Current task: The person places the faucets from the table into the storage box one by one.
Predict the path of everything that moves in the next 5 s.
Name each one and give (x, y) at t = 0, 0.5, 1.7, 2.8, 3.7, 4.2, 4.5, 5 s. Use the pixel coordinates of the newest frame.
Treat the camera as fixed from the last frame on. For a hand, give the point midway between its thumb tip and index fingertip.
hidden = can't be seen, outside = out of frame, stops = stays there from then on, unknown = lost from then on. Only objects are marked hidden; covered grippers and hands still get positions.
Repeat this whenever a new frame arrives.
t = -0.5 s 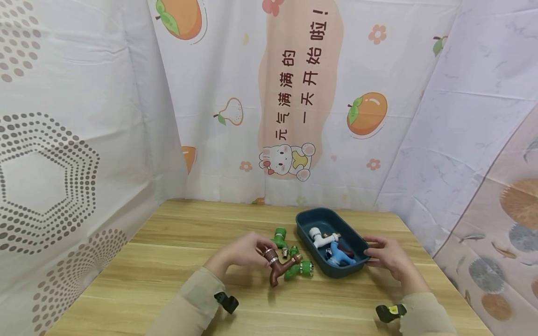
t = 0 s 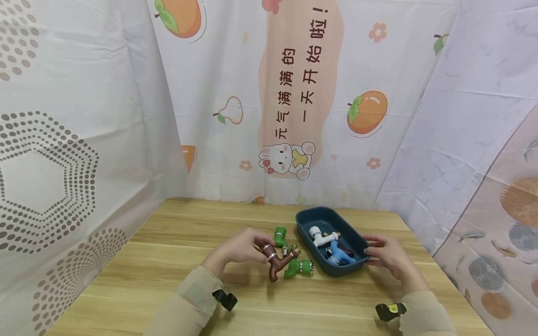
brown faucet: (277, 261) (278, 261) (285, 248) (298, 238) (307, 227) (312, 224) (318, 224) (322, 225)
left hand: (268, 257) (270, 257) (278, 244) (290, 234) (298, 225) (303, 221) (309, 222) (313, 222)

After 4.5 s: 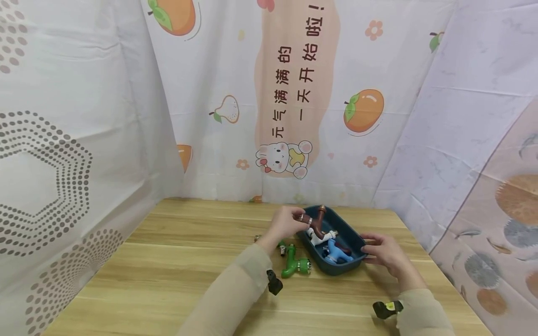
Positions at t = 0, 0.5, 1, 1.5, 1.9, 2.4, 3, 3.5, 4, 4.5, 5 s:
left hand: (306, 221) (310, 221) (312, 223) (310, 220) (310, 219) (310, 219) (305, 216) (303, 215) (302, 215) (296, 215) (285, 214)

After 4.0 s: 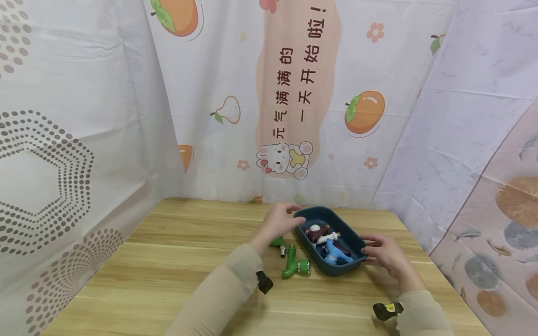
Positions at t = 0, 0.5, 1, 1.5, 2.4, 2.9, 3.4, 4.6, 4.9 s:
left hand: (302, 215) (297, 216) (285, 215) (277, 216) (270, 222) (269, 228) (268, 235) (263, 245) (263, 245)

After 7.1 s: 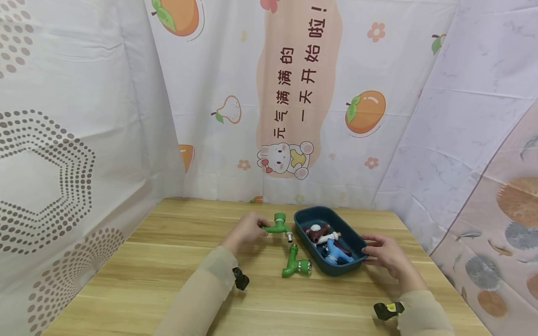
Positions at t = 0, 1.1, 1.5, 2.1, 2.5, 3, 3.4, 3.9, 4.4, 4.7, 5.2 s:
green faucet with chrome nozzle: (279, 226) (288, 213) (291, 212) (296, 209) (301, 207) (305, 205) (313, 210) (325, 217) (333, 222) (336, 237) (334, 235)
left hand: (267, 234) (276, 221) (279, 220) (285, 217) (290, 215) (295, 212) (303, 216) (315, 223) (324, 228) stops

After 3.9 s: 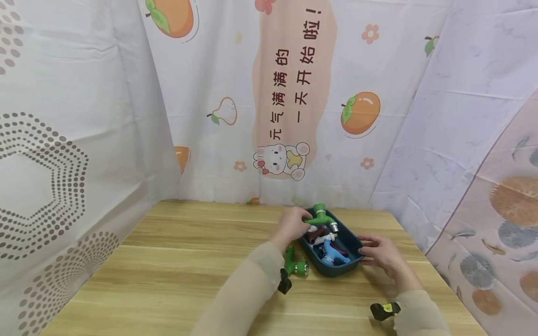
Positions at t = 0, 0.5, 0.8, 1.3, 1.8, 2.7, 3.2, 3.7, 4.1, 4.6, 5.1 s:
green faucet with chrome nozzle: (321, 218) (330, 223) (333, 237) stops
left hand: (311, 224) (321, 229) (321, 231) (320, 230) (320, 229) (314, 223) (308, 223) (304, 227) (299, 232) (296, 239) (293, 248)

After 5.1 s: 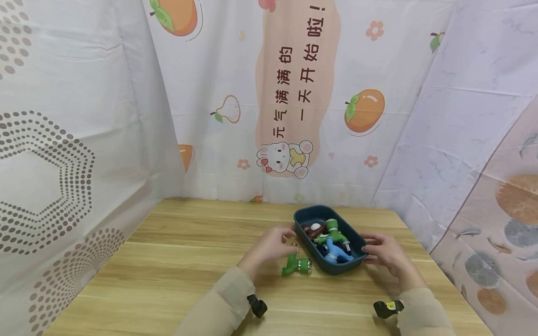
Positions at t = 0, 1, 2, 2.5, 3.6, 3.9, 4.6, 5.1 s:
green faucet with chrome-trimmed knob: (294, 264) (296, 265) (295, 264) (297, 264) (291, 253) (288, 247) (286, 236) (284, 228)
left hand: (296, 246) (296, 262) (298, 269) (299, 271) (295, 259) (292, 255) (291, 242) (288, 235)

